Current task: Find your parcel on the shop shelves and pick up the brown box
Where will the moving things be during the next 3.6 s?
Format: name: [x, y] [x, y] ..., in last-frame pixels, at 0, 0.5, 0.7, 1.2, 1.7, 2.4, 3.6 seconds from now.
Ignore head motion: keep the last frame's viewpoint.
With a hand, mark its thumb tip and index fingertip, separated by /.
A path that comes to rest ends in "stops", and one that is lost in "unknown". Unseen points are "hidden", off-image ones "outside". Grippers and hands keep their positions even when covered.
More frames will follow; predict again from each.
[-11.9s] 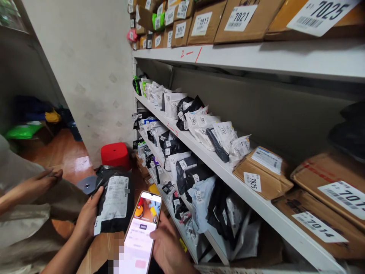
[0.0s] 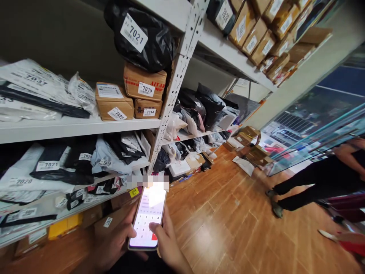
smartphone: [148, 217] [149, 216] [148, 217] [148, 217] [146, 217] [145, 209] [160, 193]
left hand: [137, 229]/[139, 201] [136, 231]/[138, 201] [135, 231]/[139, 201] [133, 233]/[137, 204] [133, 228]/[139, 201] [134, 222]/[130, 197] [156, 205]/[148, 188]
right hand: [150, 225]/[154, 202] [147, 223]/[153, 202] [146, 222]/[154, 202] [162, 198]/[152, 201] [159, 208]/[154, 203] [156, 229]/[163, 204] [172, 185]/[164, 183]

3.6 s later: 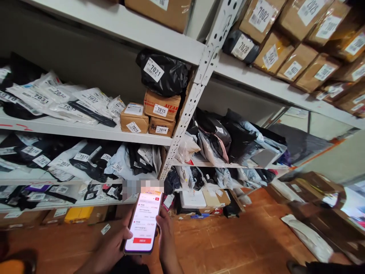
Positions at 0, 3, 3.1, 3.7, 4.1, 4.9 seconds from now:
smartphone: [144, 219] hidden [26, 120] [26, 121] [30, 118] [38, 126]
left hand: [134, 231]/[139, 207] outside/[25, 83] outside/[25, 85] [3, 86]/[42, 95] [2, 91]/[27, 99] [47, 103]/[61, 104]

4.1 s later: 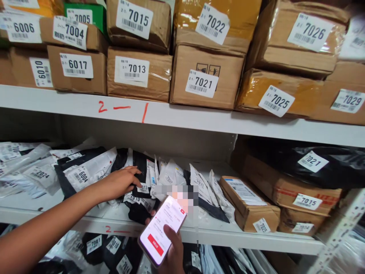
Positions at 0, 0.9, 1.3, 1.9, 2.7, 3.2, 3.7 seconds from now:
smartphone: [163, 228] [164, 237] [159, 242] [144, 245] [151, 247] [171, 230] [170, 234]
small black mailer bag: [140, 192] [142, 185] [152, 183] [149, 181] [141, 187] [145, 189] [147, 190]
left hand: [130, 185]/[141, 188] [159, 192]/[167, 189] [151, 186]/[155, 175] [139, 169]/[143, 165] [134, 173]/[141, 169] [147, 193]/[149, 178] [149, 185]/[160, 182]
right hand: [164, 223]/[162, 213] [164, 232]/[165, 220] [156, 245]/[158, 230] [139, 247]/[143, 228] [140, 254]/[148, 232] [171, 228]/[171, 208] [172, 231]/[169, 214]

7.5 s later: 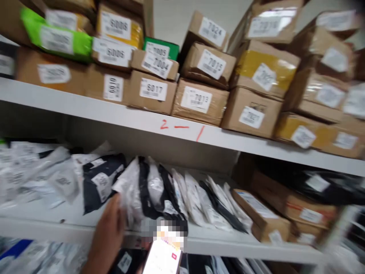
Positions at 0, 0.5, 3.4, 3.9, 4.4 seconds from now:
flat brown cardboard box: [259, 215] [259, 215] [277, 238] outside outside
white mailer bag labelled 6004: [128, 185] [137, 182] hidden hidden hidden
left hand: [123, 208]/[124, 192] [185, 215]/[191, 206] [303, 273]/[273, 242] outside outside

